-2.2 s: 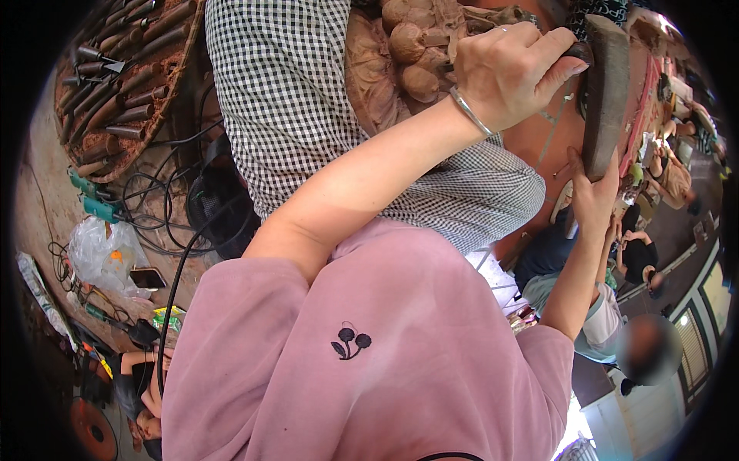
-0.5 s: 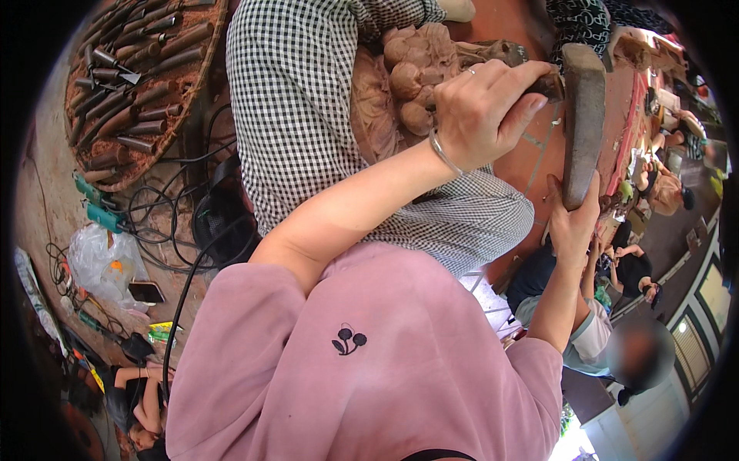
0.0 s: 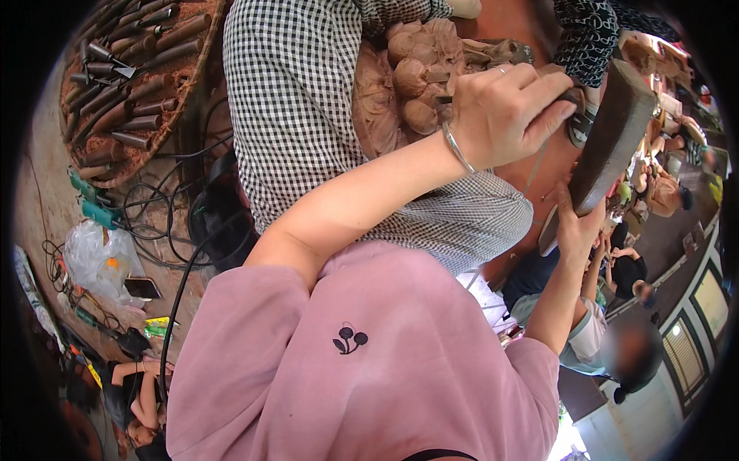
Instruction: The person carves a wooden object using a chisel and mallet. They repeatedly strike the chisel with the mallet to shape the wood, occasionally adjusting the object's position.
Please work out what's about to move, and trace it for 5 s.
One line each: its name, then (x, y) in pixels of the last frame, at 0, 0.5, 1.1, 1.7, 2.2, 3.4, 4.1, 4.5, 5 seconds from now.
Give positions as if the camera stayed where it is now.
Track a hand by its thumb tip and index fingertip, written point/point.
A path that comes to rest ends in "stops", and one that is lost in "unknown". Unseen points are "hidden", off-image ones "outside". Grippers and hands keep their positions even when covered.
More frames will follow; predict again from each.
wooden mallet: (607, 150) (609, 133) (608, 129) (603, 138) (538, 206) (503, 216) (502, 214) (500, 217) (498, 222)
dark-handled metal chisel: (533, 98) (538, 86) (533, 78) (544, 131) (388, 175) (461, 237) (463, 216) (464, 214) (525, 170)
left hand: (567, 106)/(564, 86) (559, 91)/(553, 66) (555, 87)/(545, 59) (570, 146)/(567, 114) (426, 193)/(450, 127) (466, 253)/(467, 237) (467, 234)/(470, 214) (471, 235)/(479, 213) (542, 192)/(552, 172)
right hand: (557, 181)/(573, 174) (568, 174)/(587, 161) (571, 169)/(588, 160) (557, 183)/(581, 162) (501, 227)/(515, 221) (482, 225)/(485, 228) stops

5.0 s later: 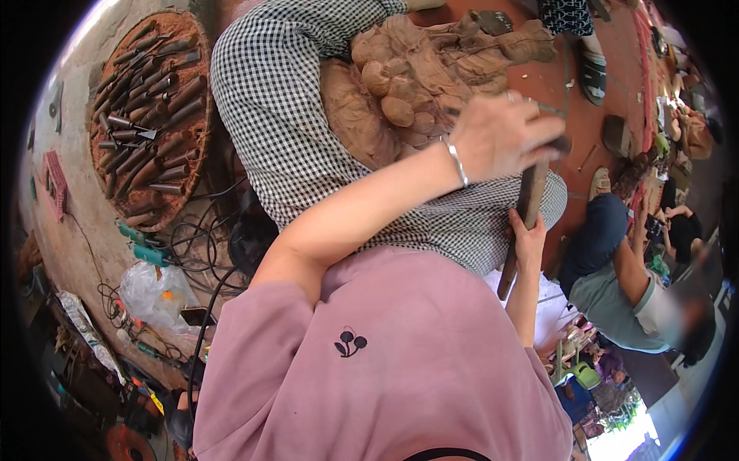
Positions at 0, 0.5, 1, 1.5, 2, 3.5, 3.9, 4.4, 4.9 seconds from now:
wooden mallet: (530, 202) (560, 190) (569, 171) (561, 175) (581, 181) (562, 181) (571, 189) (570, 188) (589, 170)
dark-handled metal chisel: (525, 135) (522, 98) (524, 109) (521, 112) (521, 119) (514, 118) (510, 126) (526, 149) (524, 104)
left hand: (550, 153)/(553, 128) (548, 114)/(541, 80) (543, 125)/(536, 97) (538, 133)/(532, 104) (544, 139)/(537, 112) (535, 137)/(529, 108) (532, 152)/(523, 120) (543, 162)/(537, 138) (546, 116)/(538, 88)
right hand: (510, 210)/(517, 208) (530, 210)/(538, 204) (535, 199)/(552, 191) (526, 203)/(540, 197) (536, 202)/(551, 190) (524, 209)/(538, 202) (522, 211)/(537, 205) (524, 213)/(536, 206) (545, 194)/(556, 183)

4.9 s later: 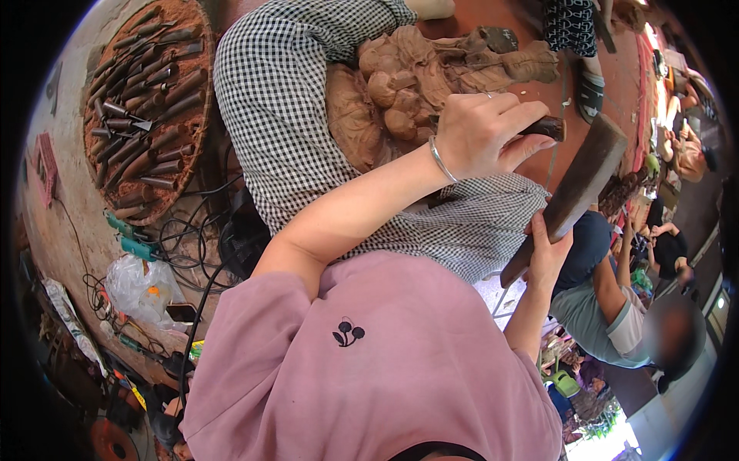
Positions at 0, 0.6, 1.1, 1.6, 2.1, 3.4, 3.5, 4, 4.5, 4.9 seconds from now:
wooden mallet: (580, 190) (582, 175) (581, 164) (582, 157) (602, 156) (605, 140) (584, 136) (584, 141) (619, 231) (586, 239)
dark-handled metal chisel: (525, 127) (526, 126) (522, 109) (516, 100) (522, 96) (507, 85) (507, 85) (514, 102) (461, 146) (456, 138)
left hand: (545, 140)/(540, 113) (545, 143)/(535, 118) (545, 122)/(528, 100) (539, 108)/(521, 93) (547, 104)/(527, 87) (534, 90)/(513, 71) (533, 90)/(512, 70) (536, 116)/(518, 90) (530, 214)/(498, 183) (534, 190)/(501, 181)
right hand: (535, 211)/(546, 201) (536, 202)/(546, 198) (545, 196)/(558, 190) (547, 192)/(558, 183) (562, 186)/(575, 171) (564, 185)/(578, 165) (560, 183)/(577, 164) (556, 189)/(577, 170) (563, 193)/(585, 186) (541, 180)/(564, 182)

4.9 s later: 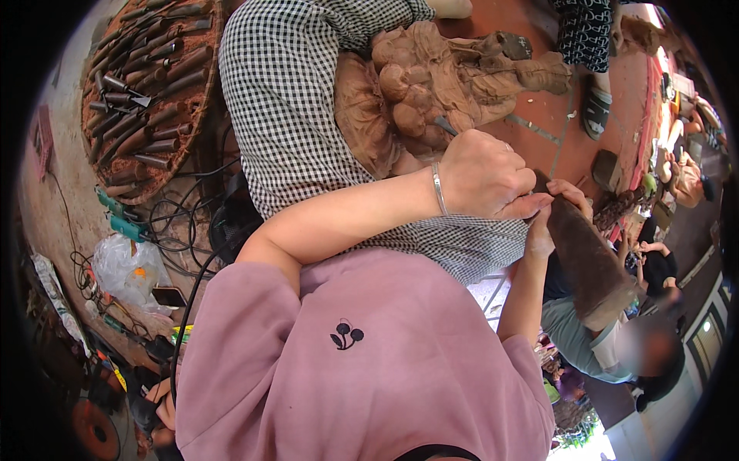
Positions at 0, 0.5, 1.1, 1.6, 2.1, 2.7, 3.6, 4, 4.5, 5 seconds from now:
wooden mallet: (583, 254) (577, 249) (576, 220) (562, 218) (568, 231) (547, 239) (560, 238) (487, 175) (491, 157) (498, 142)
dark-handled metal chisel: (464, 141) (465, 136) (463, 132) (459, 132) (460, 135) (452, 136) (460, 136) (439, 114) (414, 90) (391, 69)
left hand: (537, 201)/(505, 188) (547, 184)/(516, 181) (554, 169)/(520, 170) (545, 172)/(513, 174) (541, 177)/(510, 179) (520, 194)/(494, 190) (519, 193)/(499, 187) (500, 171)/(496, 155) (480, 160)/(467, 130) (405, 88)/(401, 47)
right hand: (543, 190)/(566, 195) (532, 182)/(554, 186) (528, 169)/(545, 166) (527, 171)/(545, 172) (527, 171)/(547, 172) (522, 184)/(538, 185) (523, 186)/(541, 188) (505, 179)/(532, 172) (498, 170)/(523, 166) (464, 155)/(475, 144)

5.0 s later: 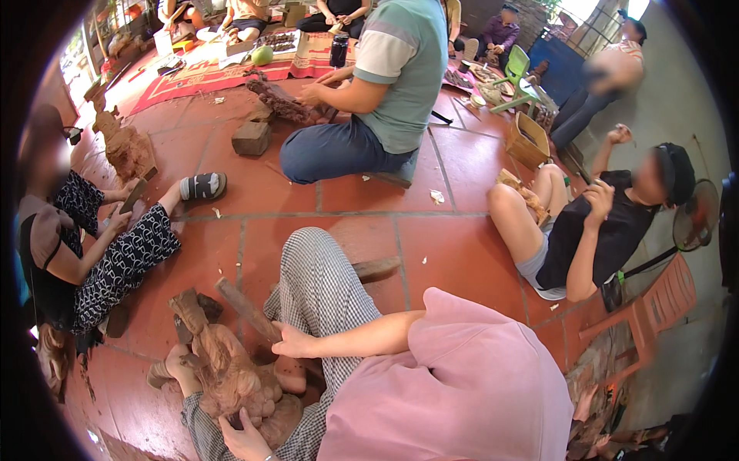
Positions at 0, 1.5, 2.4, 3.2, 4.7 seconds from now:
wooden mallet: (254, 317) (255, 328) (202, 290) (193, 292) (225, 343)
dark-handled metal chisel: (234, 421) (224, 411) (206, 389) stops
left hand: (242, 411)/(220, 416) (228, 397)/(213, 394) (180, 373)/(200, 374) (179, 372)/(199, 371) (192, 388)/(217, 389)
right hand: (272, 347)/(264, 332) (274, 352)/(268, 346) (244, 316)/(232, 301) (234, 316)/(217, 304) (258, 344)/(240, 330)

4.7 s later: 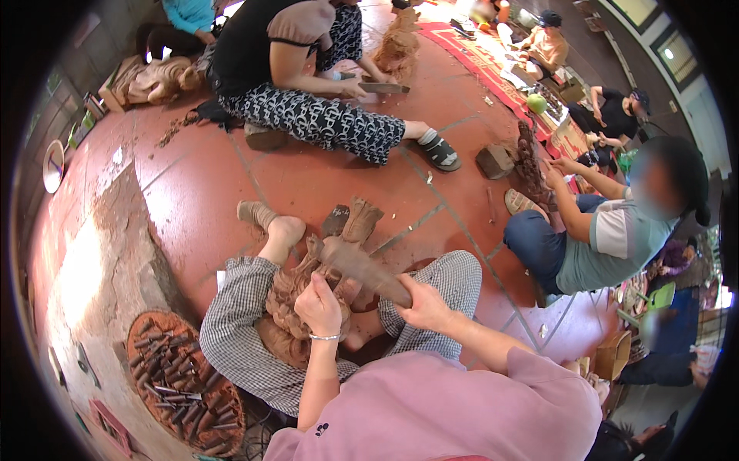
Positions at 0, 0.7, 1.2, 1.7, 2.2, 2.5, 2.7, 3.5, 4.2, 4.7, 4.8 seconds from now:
wooden mallet: (372, 274) (372, 261) (384, 265) (379, 259) (401, 283) (410, 315) (413, 302) (392, 241) (391, 230) (399, 224) (395, 225)
dark-handled metal chisel: (320, 288) (290, 312) (301, 301) (294, 300) (279, 303) (287, 305) (330, 310) (332, 291) (319, 289) stops
carved wooden statue: (309, 282) (318, 287) (333, 280) (326, 286) (309, 287) (317, 286) stops
left hand: (315, 273)/(323, 292) (307, 323)/(286, 311) (314, 312)/(291, 302) (309, 312)/(286, 301) (295, 316)/(276, 303) (303, 305)/(285, 300) (339, 307)/(328, 301) (339, 266)/(343, 275) (316, 260)/(328, 275) stops
right hand: (397, 303)/(394, 281) (368, 289)/(372, 283) (372, 284)/(380, 280) (361, 277)/(369, 270) (378, 299)/(381, 294) (379, 325)/(381, 318) (379, 320)/(382, 312) (389, 288)/(395, 274) (390, 274)/(393, 261) stops

